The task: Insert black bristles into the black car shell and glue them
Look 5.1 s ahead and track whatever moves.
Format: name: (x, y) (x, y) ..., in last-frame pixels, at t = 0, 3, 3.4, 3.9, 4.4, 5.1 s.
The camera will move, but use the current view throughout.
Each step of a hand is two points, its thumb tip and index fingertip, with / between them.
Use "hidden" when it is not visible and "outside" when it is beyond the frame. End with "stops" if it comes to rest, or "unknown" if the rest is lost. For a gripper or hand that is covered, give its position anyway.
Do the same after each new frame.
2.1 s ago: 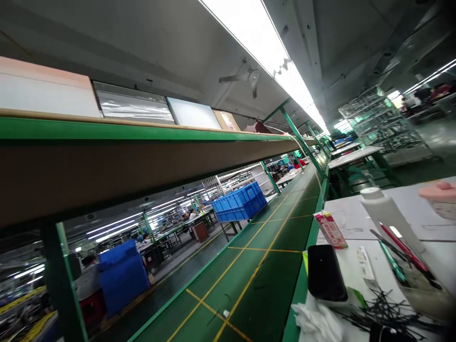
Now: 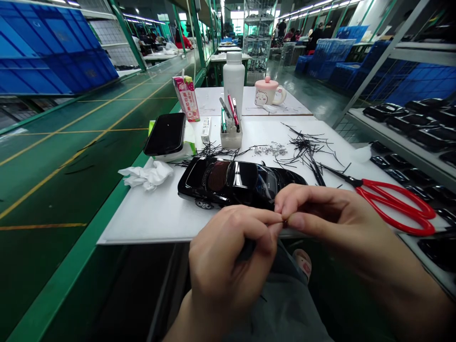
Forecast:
small black bristle: (284, 222) (242, 206) (240, 203) (258, 211) (239, 199) (249, 210)
left hand: (269, 227)/(267, 254) (228, 205)/(227, 216) (229, 205)/(226, 217) (230, 202)/(231, 210) (227, 200)/(230, 211) (236, 199)/(229, 191)
right hand: (282, 218)/(287, 221) (280, 204)/(281, 182) (252, 202)/(245, 210) (266, 212)/(263, 215) (255, 206)/(241, 205) (259, 215)/(257, 217)

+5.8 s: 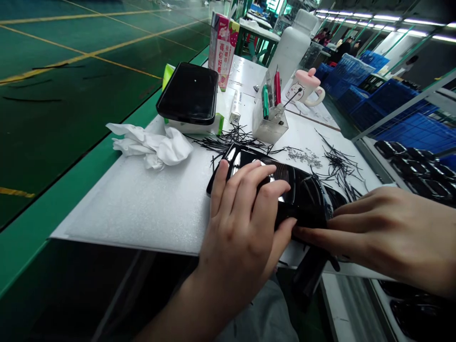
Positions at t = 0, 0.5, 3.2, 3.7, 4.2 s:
black car shell: (281, 190) (281, 189) (337, 205) stops
small black bristle: hidden hidden (323, 223) (322, 221) (300, 210)
left hand: (285, 211)/(285, 195) (281, 217)/(292, 199) (296, 217)/(296, 238) (297, 217)/(295, 239) (282, 207)/(285, 240)

